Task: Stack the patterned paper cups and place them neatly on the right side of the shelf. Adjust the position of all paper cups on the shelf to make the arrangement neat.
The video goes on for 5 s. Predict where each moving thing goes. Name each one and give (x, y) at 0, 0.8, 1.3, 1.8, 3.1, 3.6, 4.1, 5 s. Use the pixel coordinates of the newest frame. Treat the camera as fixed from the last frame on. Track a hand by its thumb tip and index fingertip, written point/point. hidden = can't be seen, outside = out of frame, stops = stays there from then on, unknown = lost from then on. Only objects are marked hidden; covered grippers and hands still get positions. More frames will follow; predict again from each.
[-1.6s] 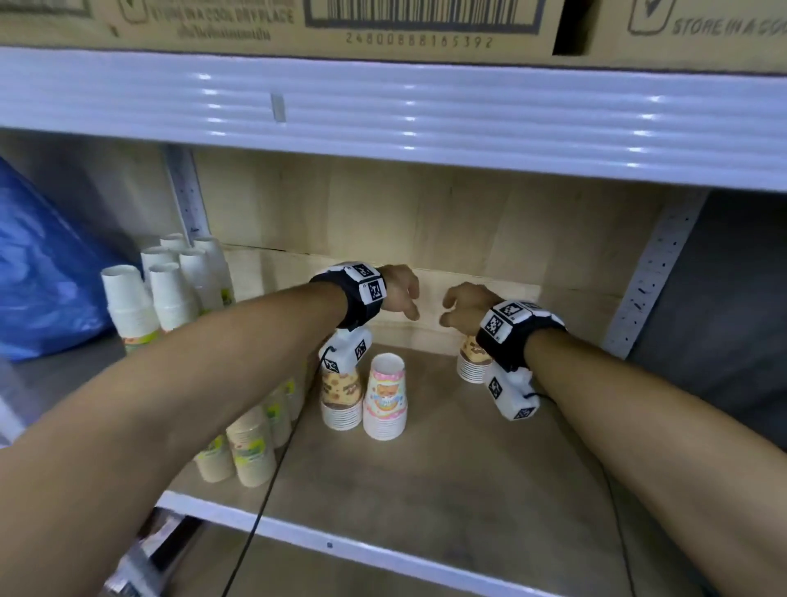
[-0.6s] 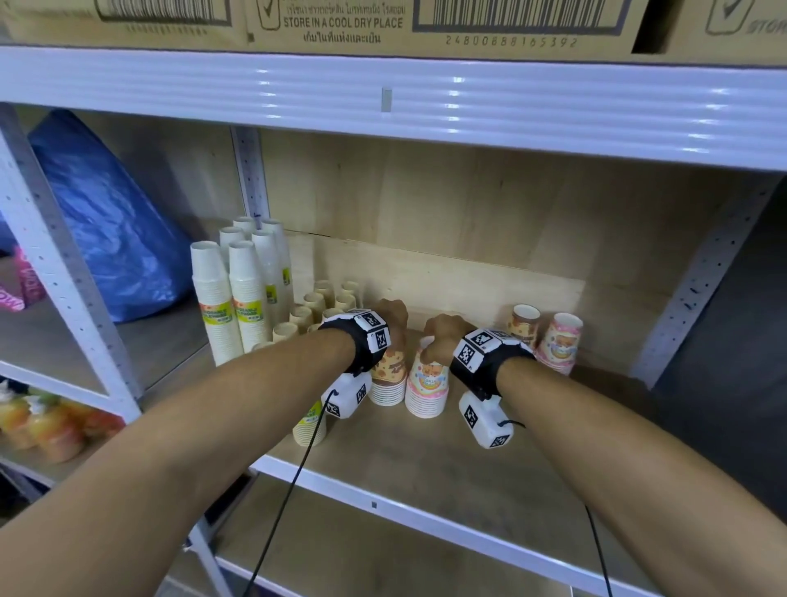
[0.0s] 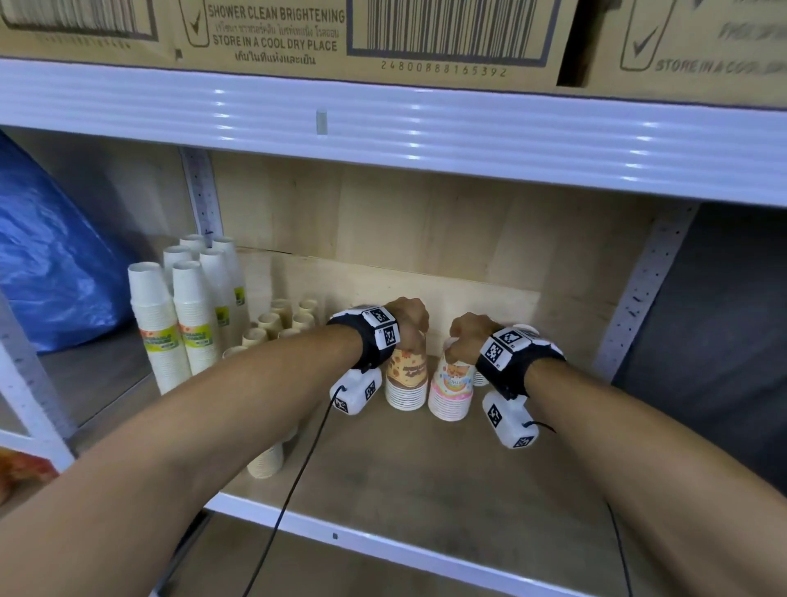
brown patterned cup stack: (407, 378) (481, 372) (484, 376) (462, 371) stops
pink patterned cup stack: (451, 386) (522, 383) (524, 383) (524, 383) (494, 373) stops
tan paper cup pack: (215, 385) (215, 385) (215, 385) (215, 385) (208, 437) (206, 441) (235, 445) (379, 321)
tan paper cup pack: (264, 462) (264, 462) (264, 462) hidden (248, 439) (251, 441) (287, 430) (409, 330)
left hand: (417, 341)/(420, 328) (493, 350)/(493, 347) (495, 353)/(494, 349) (481, 349)/(495, 332) (220, 389)/(233, 376) (216, 400)/(230, 388) (247, 389)/(251, 380) (384, 295)/(387, 292)
right hand: (446, 358)/(454, 340) (516, 355)/(519, 350) (518, 359)/(519, 351) (509, 350)/(518, 344) (244, 391)/(251, 380) (230, 401)/(244, 384) (274, 389)/(280, 366) (421, 308)/(425, 299)

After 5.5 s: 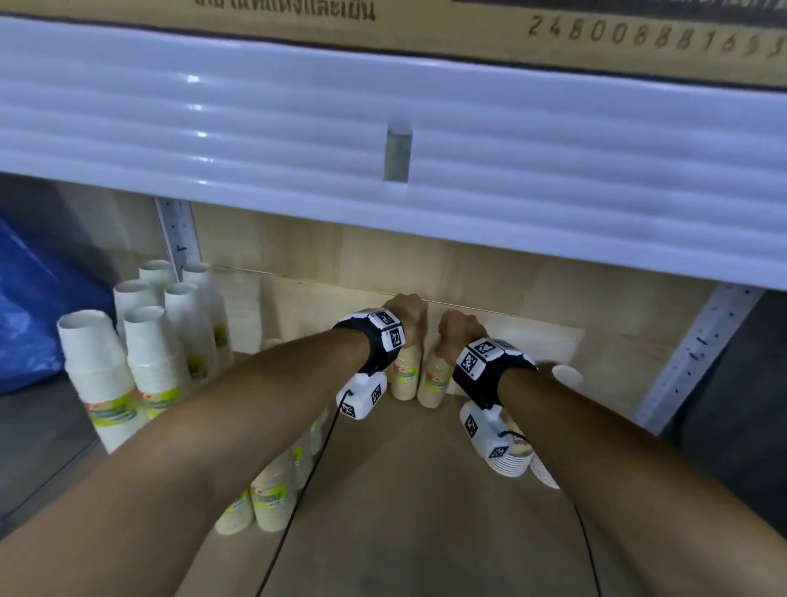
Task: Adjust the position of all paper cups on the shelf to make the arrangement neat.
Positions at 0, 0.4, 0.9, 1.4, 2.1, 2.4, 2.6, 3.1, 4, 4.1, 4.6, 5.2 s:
tan paper cup pack: (234, 513) (234, 513) (234, 513) (234, 513) (179, 558) (171, 566) (167, 583) (254, 555) (370, 371) (370, 370) (370, 365) (354, 369)
tan paper cup pack: (273, 495) (273, 495) (273, 495) (273, 495) (238, 544) (230, 558) (229, 568) (322, 518) (425, 399) (424, 397) (419, 394) (398, 423)
left hand: (414, 331)/(415, 322) (417, 330)/(418, 332) (398, 330)/(401, 307) (293, 357)/(297, 343) (221, 445)/(229, 419) (214, 457)/(227, 428) (219, 450)/(229, 426) (291, 421)/(310, 407) (379, 325)/(385, 318) (379, 324)/(381, 323) (385, 322)/(389, 321) (371, 328)/(380, 310)
right hand: (438, 353)/(442, 337) (434, 336)/(438, 337) (430, 326)/(439, 309) (318, 355)/(333, 348) (242, 447)/(255, 410) (242, 450)/(251, 418) (247, 450)/(259, 419) (340, 393)/(351, 373) (436, 362)/(444, 356) (435, 364)/(444, 357) (432, 365)/(437, 355) (407, 352)/(415, 333)

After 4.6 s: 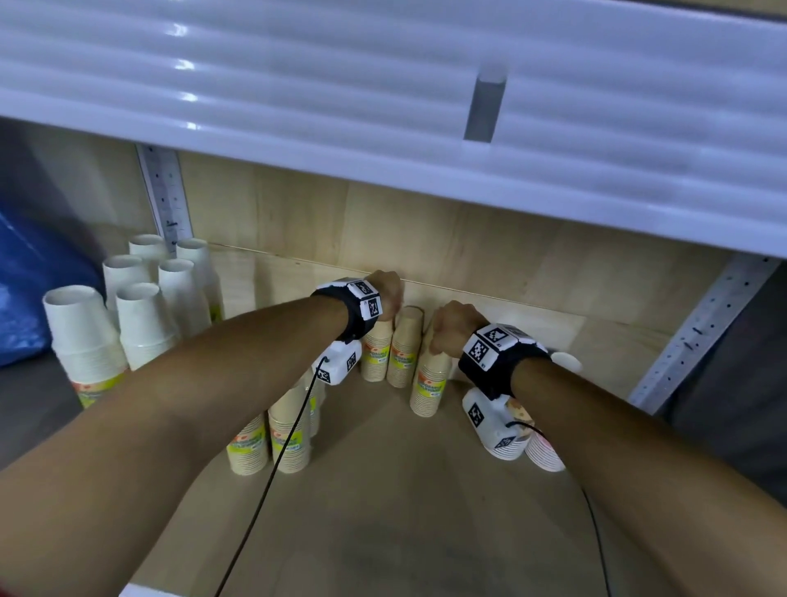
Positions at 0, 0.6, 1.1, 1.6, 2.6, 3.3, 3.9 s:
tan paper cup pack: (429, 379) (403, 435) stops
tan paper cup pack: (247, 447) (247, 447) (247, 447) (243, 430) (262, 432) (358, 381) (368, 368)
tan paper cup pack: (290, 433) (290, 433) (290, 433) (279, 444) (308, 432) (394, 389) (397, 376)
left hand: (386, 306)/(389, 304) (373, 311)/(383, 293) (291, 339)/(302, 318) (244, 378)/(247, 369) (260, 397)/(273, 380) (368, 334)/(373, 330) (375, 331)/(381, 322)
right hand: (433, 350)/(439, 340) (410, 336)/(418, 317) (311, 359)/(311, 348) (256, 395)/(271, 392) (296, 398)/(305, 376) (385, 362)/(395, 343) (395, 336)/(398, 334)

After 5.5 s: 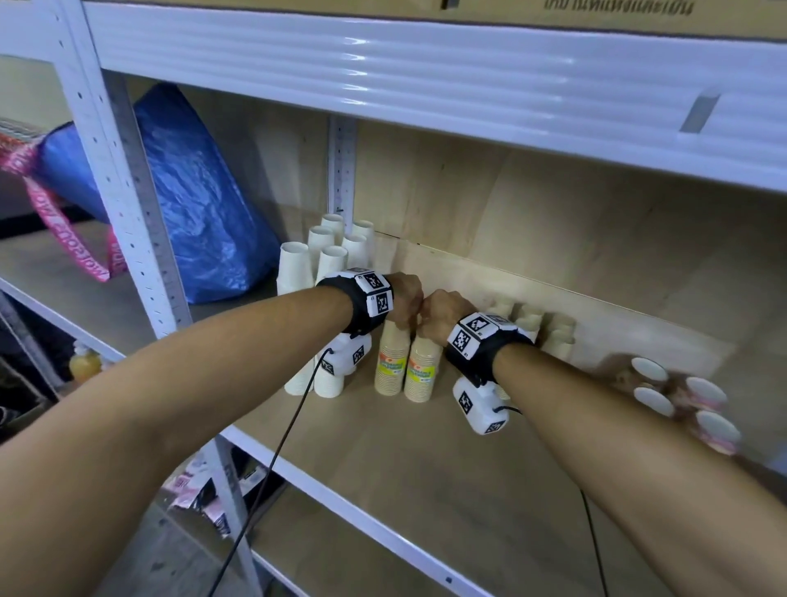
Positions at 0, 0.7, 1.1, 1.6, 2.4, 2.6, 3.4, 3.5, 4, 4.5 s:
tan paper cup pack: (392, 358) (399, 362) (436, 363) (472, 367) (474, 371) (471, 378) stops
tan paper cup pack: (422, 368) (433, 371) (475, 374) (504, 382) (504, 384) (506, 381) hidden hidden hidden hidden
tan paper cup pack: hidden hidden hidden hidden hidden (399, 365) (400, 345) (400, 346) (399, 346) (411, 363)
tan paper cup pack: hidden hidden hidden (431, 362) (431, 362) (431, 362) (425, 347) (424, 347) (423, 348) (439, 380)
left hand: (406, 320)/(409, 308) (406, 326)/(410, 319) (447, 325)/(460, 317) (485, 330)/(500, 329) (493, 337)/(505, 330) (494, 323)/(499, 309) (419, 310)/(418, 288) (416, 316)/(415, 297) (410, 313)/(412, 302) (425, 325)/(432, 319)
right hand: (419, 327)/(427, 327) (432, 327)/(438, 327) (481, 331)/(486, 328) (509, 335)/(515, 337) (511, 342)/(518, 338) (508, 327)/(522, 328) (419, 313)/(427, 292) (419, 313)/(428, 299) (428, 314)/(433, 318) (443, 332)/(449, 326)

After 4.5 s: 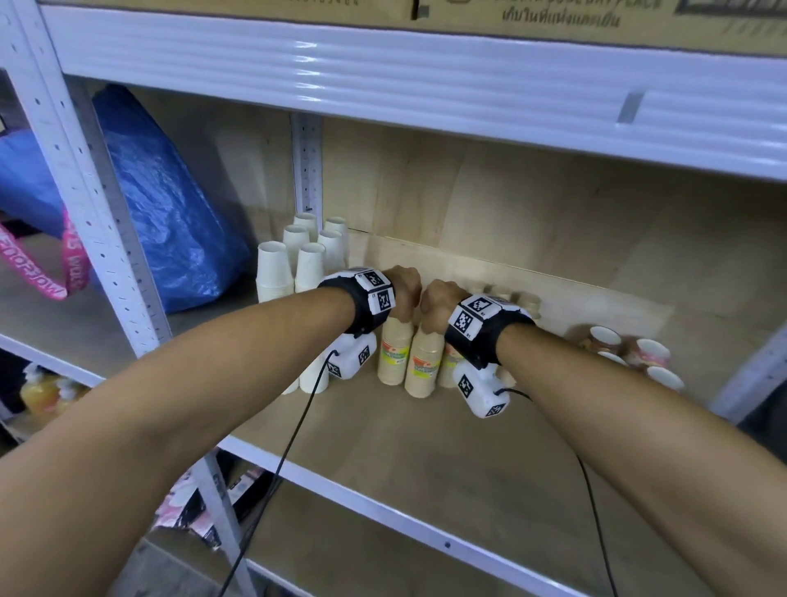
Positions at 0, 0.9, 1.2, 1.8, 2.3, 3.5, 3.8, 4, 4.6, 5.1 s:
tan paper cup pack: (395, 350) (477, 383) stops
tan paper cup pack: (423, 362) (517, 390) (519, 380) (513, 375) stops
tall white cup pack: (274, 275) (274, 275) (274, 275) (274, 275) (274, 275) (274, 275) (260, 330) (260, 329) (326, 312) (377, 271)
tall white cup pack: (310, 268) (310, 268) (310, 268) (310, 268) (310, 268) (310, 268) (296, 332) (296, 333) (369, 316) (410, 284)
left hand: (405, 313)/(411, 306) (492, 352)/(499, 336) (497, 352)/(502, 338) (500, 353)/(503, 340) (498, 324)/(496, 307) (287, 253)/(286, 234) (281, 264)/(287, 249) (282, 264)/(289, 250) (349, 238)/(355, 226) (393, 224)/(401, 213)
right hand: (422, 318)/(426, 312) (521, 346)/(525, 338) (525, 336)/(530, 339) (518, 324)/(520, 328) (510, 318)/(515, 314) (291, 250)/(299, 233) (303, 259)/(304, 245) (302, 263)/(306, 244) (372, 247)/(381, 236) (417, 241)/(425, 226)

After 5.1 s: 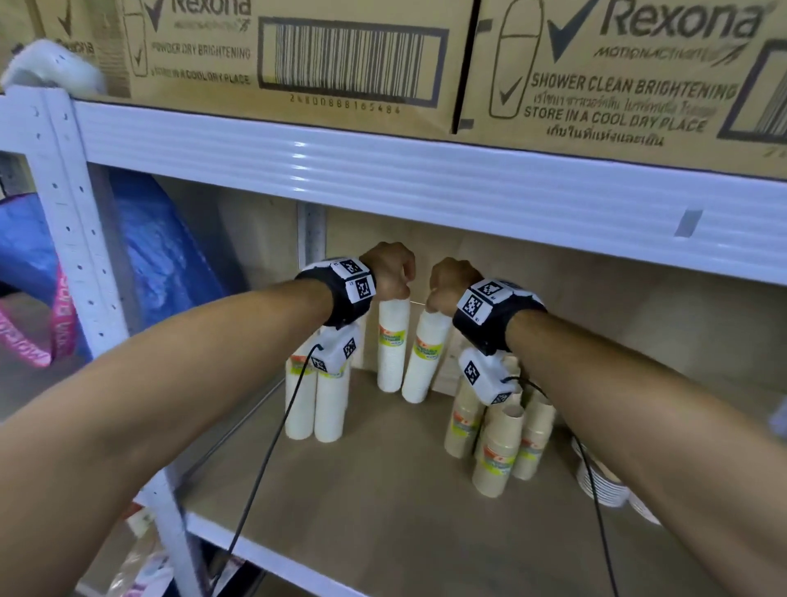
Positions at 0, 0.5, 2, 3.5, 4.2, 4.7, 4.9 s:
tall white cup pack: (425, 354) (426, 345) hidden (407, 373) hidden hidden hidden
tall white cup pack: (300, 394) (300, 394) (300, 394) (327, 370) (384, 344) stops
tall white cup pack: (331, 401) (331, 401) (331, 401) (364, 374) (413, 356) stops
left hand: (404, 291)/(411, 279) (414, 294)/(420, 282) (328, 260)/(330, 259) (354, 304)/(358, 285) (403, 292)/(409, 274) (406, 300)/(411, 282) (410, 290)/(411, 271)
right hand: (428, 308)/(435, 292) (432, 295)/(434, 288) (342, 275)/(344, 278) (363, 315)/(371, 298) (416, 306)/(421, 295) (419, 308)/(424, 298) (416, 297)/(424, 288)

